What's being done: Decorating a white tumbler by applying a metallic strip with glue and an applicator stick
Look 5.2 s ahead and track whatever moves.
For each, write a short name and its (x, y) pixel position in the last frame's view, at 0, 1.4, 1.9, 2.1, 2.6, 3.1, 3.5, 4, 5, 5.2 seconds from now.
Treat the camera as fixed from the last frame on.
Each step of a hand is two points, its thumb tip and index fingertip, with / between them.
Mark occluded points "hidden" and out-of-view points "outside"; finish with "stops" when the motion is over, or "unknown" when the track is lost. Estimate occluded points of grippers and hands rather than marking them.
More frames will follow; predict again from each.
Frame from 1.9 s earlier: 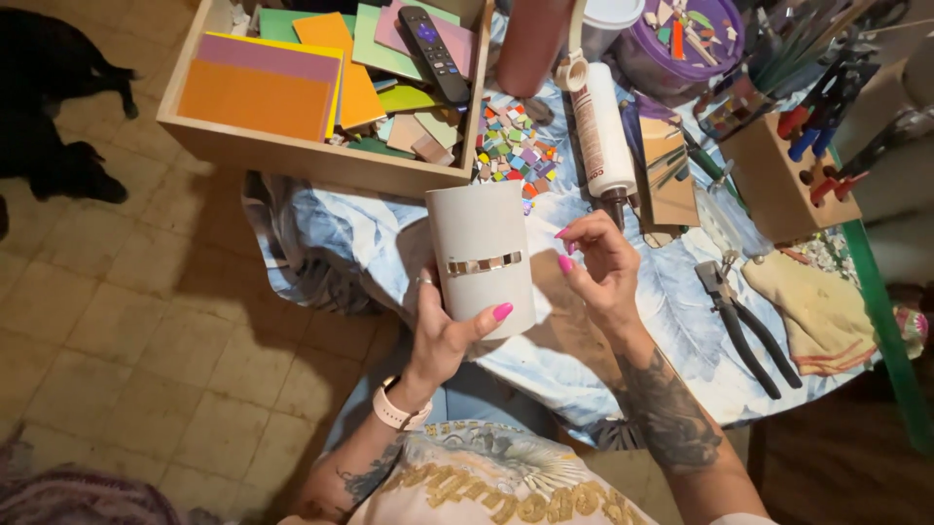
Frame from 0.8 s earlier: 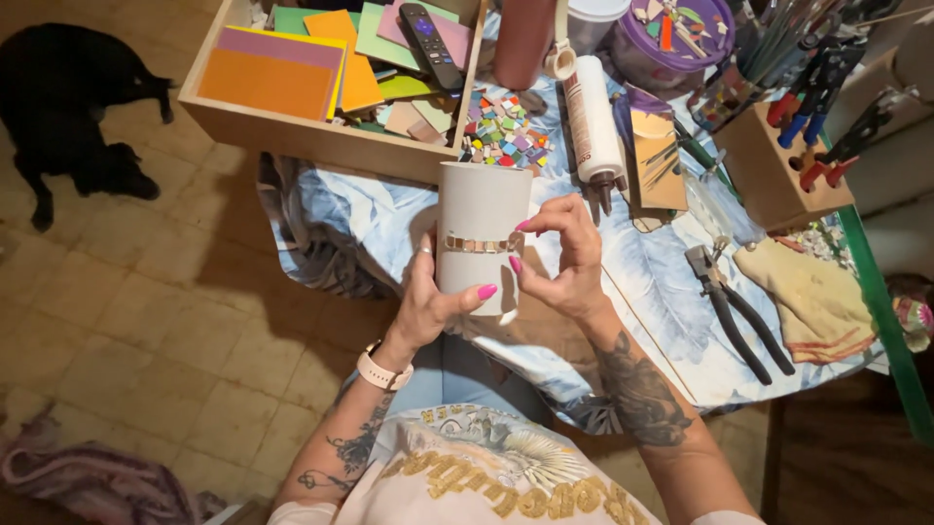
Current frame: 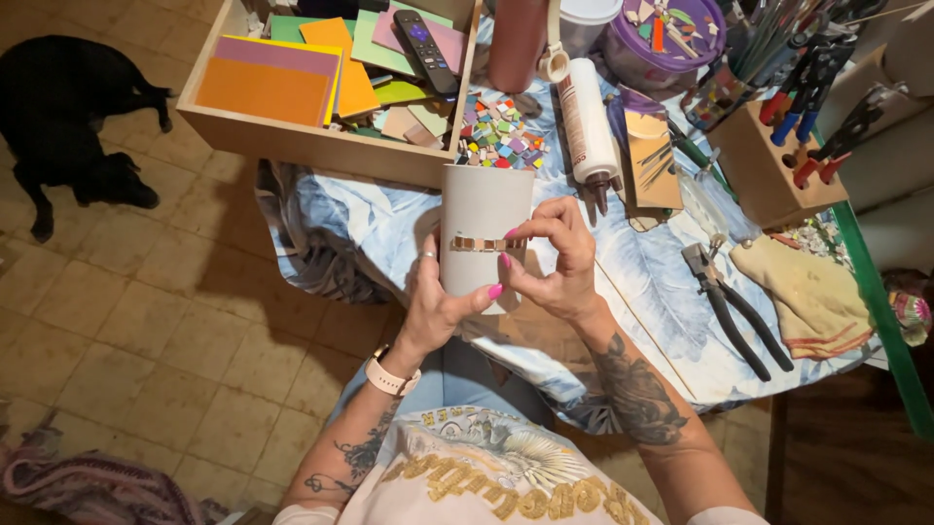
left hand: (521, 295)/(457, 225) (501, 292)/(461, 222) (498, 292)/(454, 226) (499, 292)/(457, 225) (496, 293)/(459, 226) (497, 293)/(460, 226) (493, 289)/(464, 223) (487, 290)/(474, 234) stops

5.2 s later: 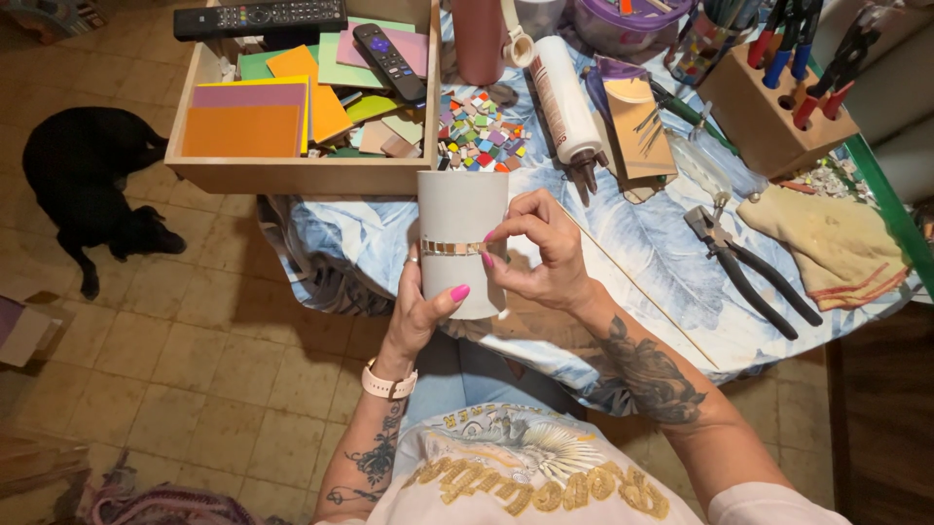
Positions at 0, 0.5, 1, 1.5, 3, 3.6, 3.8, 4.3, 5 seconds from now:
white tumbler with metallic strip: (463, 244) (462, 244) (462, 244) (463, 244) (454, 230) stops
thin wooden applicator stick: (639, 286) (639, 286) (639, 286) (639, 286) (708, 109) (612, 238) (604, 234) (600, 224) (610, 208)
left hand: (473, 292)/(450, 228) (475, 290)/(452, 225) (476, 291)/(450, 225) (477, 292)/(449, 223) (450, 275)/(443, 228) (459, 269)/(442, 222) stops
right hand: (483, 251)/(492, 238) (483, 250)/(492, 237) (484, 251)/(493, 236) (484, 251)/(493, 237) (677, 139)/(645, 143) (544, 243)/(536, 240) (535, 241)/(530, 229) (533, 232)/(526, 220) (589, 172)/(605, 197)

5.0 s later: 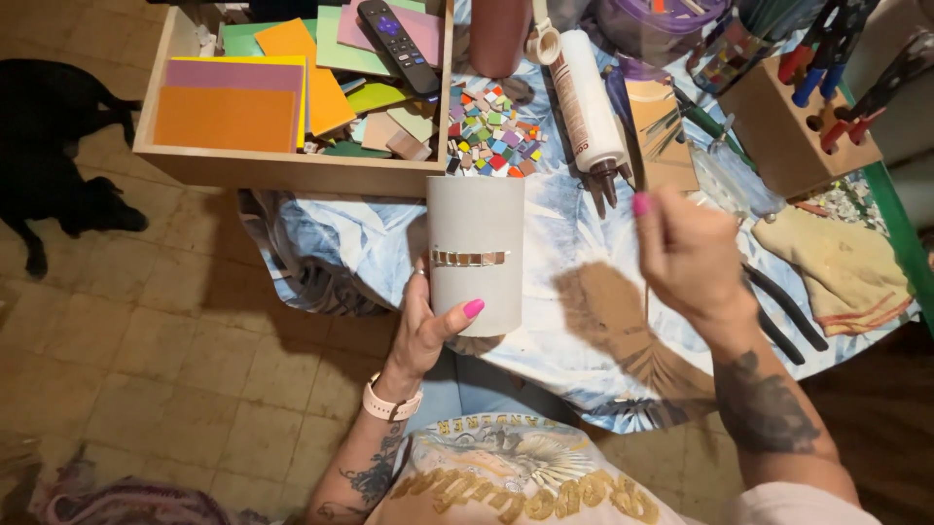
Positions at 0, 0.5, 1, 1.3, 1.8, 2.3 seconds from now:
white tumbler with metallic strip: (476, 255) (490, 238) (496, 243) (496, 251) (489, 265) (491, 263)
thin wooden applicator stick: (647, 241) (598, 263) stops
left hand: (490, 306)/(465, 240) (522, 290)/(455, 218) (534, 297)/(439, 230) (528, 305)/(439, 227) (530, 324)/(446, 237) (513, 318)/(456, 237)
right hand: (629, 201)/(641, 228) (551, 307)/(557, 254) (543, 314)/(542, 263) (535, 339)/(539, 276) (558, 300)/(580, 256) (520, 286)/(537, 253)

